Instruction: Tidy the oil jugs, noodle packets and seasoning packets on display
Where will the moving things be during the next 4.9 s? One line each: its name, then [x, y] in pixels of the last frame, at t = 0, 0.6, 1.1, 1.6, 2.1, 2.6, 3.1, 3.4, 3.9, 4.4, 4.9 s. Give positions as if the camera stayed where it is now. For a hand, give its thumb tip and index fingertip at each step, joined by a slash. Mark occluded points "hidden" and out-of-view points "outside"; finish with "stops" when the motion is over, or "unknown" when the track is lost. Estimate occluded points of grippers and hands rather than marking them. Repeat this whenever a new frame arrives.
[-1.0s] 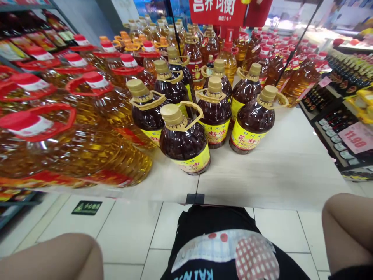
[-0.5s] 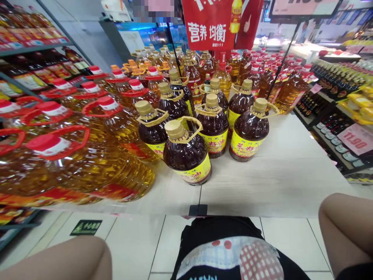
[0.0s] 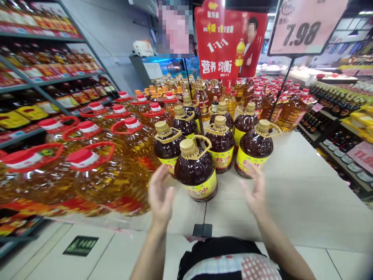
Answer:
dark oil jug with yellow label: [196, 173] [199, 181] [253, 186] [256, 182] stops
dark oil jug with yellow label: [169, 148] [169, 148] [169, 148] [169, 148] [160, 151] [158, 149] stops
dark oil jug with yellow label: [220, 145] [220, 145] [220, 145] [220, 145] [220, 145] [215, 147] [208, 145] [208, 145] [209, 145] [208, 143] [207, 142]
left hand: [181, 188]/[166, 170] [202, 207]/[197, 193] [241, 211]/[237, 180] [244, 203]/[234, 178] [179, 165]/[164, 158] [175, 155]/[149, 143] [175, 155]/[149, 143] [175, 155]/[149, 143] [175, 155]/[149, 143] [176, 159]/[149, 145] [178, 162]/[155, 149]
right hand: [234, 182]/[241, 166] [198, 207]/[221, 175] [244, 209]/[268, 189] unknown

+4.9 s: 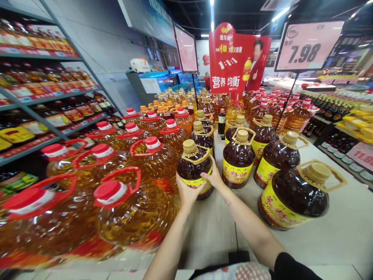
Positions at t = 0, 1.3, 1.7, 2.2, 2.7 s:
dark oil jug with yellow label: [195, 170] [213, 201] [214, 200] [218, 199] [226, 205]
left hand: [204, 182]/[179, 170] [217, 223]/[200, 194] [220, 225]/[204, 196] [217, 234]/[207, 200] [233, 243]/[227, 223]
right hand: [200, 175]/[208, 155] [230, 178]/[220, 170] [231, 180]/[223, 173] [224, 230]/[232, 189] [235, 246]/[243, 197]

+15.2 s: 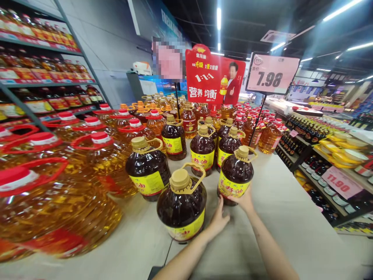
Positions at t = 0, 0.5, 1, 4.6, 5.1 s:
dark oil jug with yellow label: [235, 177] [233, 169] stops
dark oil jug with yellow label: [182, 208] [182, 208] [200, 180] [200, 171] [200, 171]
left hand: [229, 219]/[223, 196] [184, 245]/[155, 227] [195, 208]/[186, 186] [173, 124]/[166, 120] [171, 126]/[167, 125]

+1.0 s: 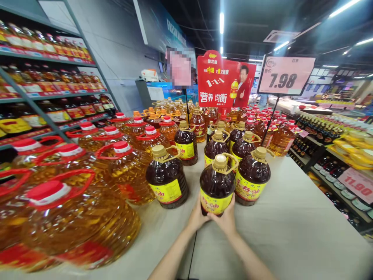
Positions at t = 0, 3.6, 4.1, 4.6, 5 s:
dark oil jug with yellow label: [217, 187] [217, 177] stops
dark oil jug with yellow label: [186, 144] [187, 145] [184, 148] [172, 186] [181, 234]
left hand: [214, 216]/[202, 193] [188, 130]/[180, 126] [186, 132]/[182, 131] [170, 179]/[166, 177] [191, 205]/[184, 197]

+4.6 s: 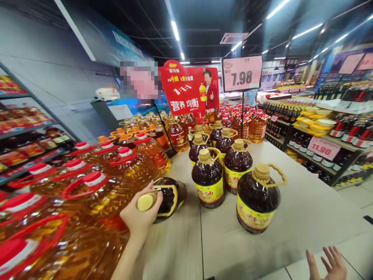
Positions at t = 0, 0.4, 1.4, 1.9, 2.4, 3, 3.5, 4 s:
dark oil jug with yellow label: [258, 199] [258, 199] hidden hidden [226, 246] hidden hidden hidden
dark oil jug with yellow label: [164, 198] [184, 238] [222, 216] [222, 208] [226, 211] stops
left hand: [159, 192]/[154, 191] [185, 206]/[176, 203] [229, 220]/[202, 205] [224, 238]/[200, 223] outside outside outside outside
right hand: [308, 251]/[331, 242] [309, 240]/[318, 226] unknown

